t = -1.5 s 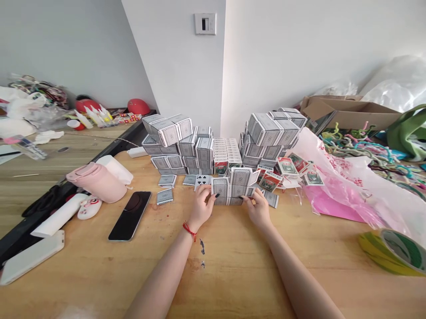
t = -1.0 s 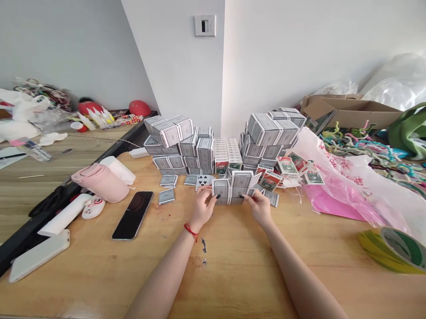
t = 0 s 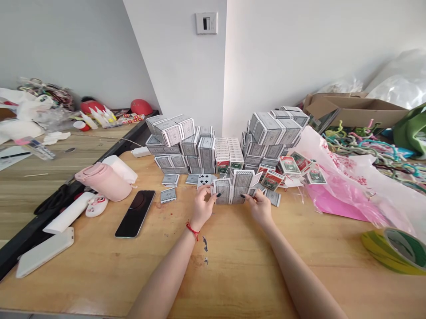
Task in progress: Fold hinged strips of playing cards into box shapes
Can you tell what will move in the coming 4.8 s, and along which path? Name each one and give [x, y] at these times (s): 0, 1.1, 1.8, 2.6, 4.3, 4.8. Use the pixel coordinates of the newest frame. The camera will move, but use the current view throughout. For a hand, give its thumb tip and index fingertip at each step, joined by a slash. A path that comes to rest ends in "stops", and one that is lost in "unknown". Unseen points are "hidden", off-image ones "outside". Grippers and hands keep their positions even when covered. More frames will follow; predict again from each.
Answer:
left hand: [216, 195]/[214, 199] [178, 192]/[177, 198] [208, 200]/[203, 186] [227, 211]/[224, 195] [228, 208]/[218, 193] [228, 208]/[218, 196]
right hand: [246, 195]/[249, 201] [245, 196]/[246, 200] [245, 195]/[245, 199] [233, 208]/[256, 180] unknown

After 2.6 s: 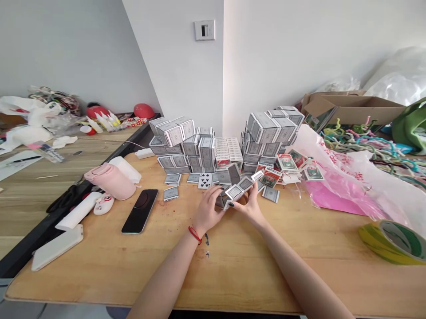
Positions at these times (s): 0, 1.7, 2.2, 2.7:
left hand: [226, 206]/[224, 190] [228, 203]/[218, 190] [228, 204]/[218, 193] [200, 191]/[185, 177]

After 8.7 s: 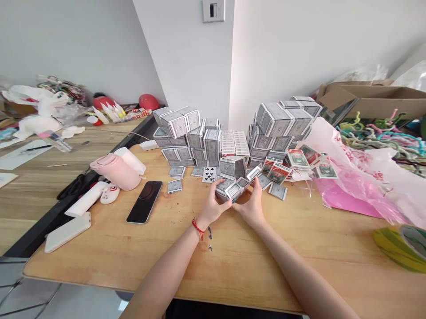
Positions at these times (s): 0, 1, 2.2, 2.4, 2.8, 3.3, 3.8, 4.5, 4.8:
left hand: [233, 201]/[225, 181] [234, 202]/[221, 179] [233, 207]/[229, 189] [234, 208]/[228, 189] [233, 207]/[228, 187] [233, 208]/[228, 190] stops
right hand: [229, 203]/[256, 177] [239, 191]/[240, 182] [237, 194]/[237, 186] [237, 195]/[236, 187] [238, 194]/[238, 184] stops

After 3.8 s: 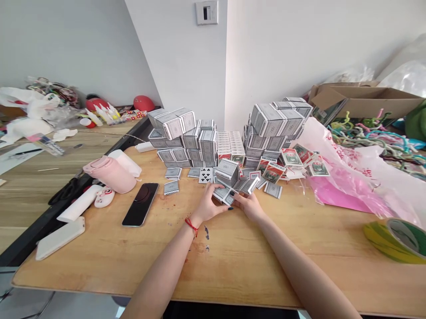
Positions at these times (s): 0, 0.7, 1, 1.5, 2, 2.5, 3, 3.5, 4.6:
left hand: [228, 207]/[224, 190] [228, 207]/[224, 191] [227, 206]/[225, 193] [227, 205]/[225, 192] [230, 206]/[226, 193] [229, 203]/[219, 181] stops
right hand: [234, 194]/[232, 186] [234, 194]/[233, 185] [234, 194]/[234, 184] [234, 194]/[236, 182] [233, 194]/[237, 183] [236, 193]/[236, 182] stops

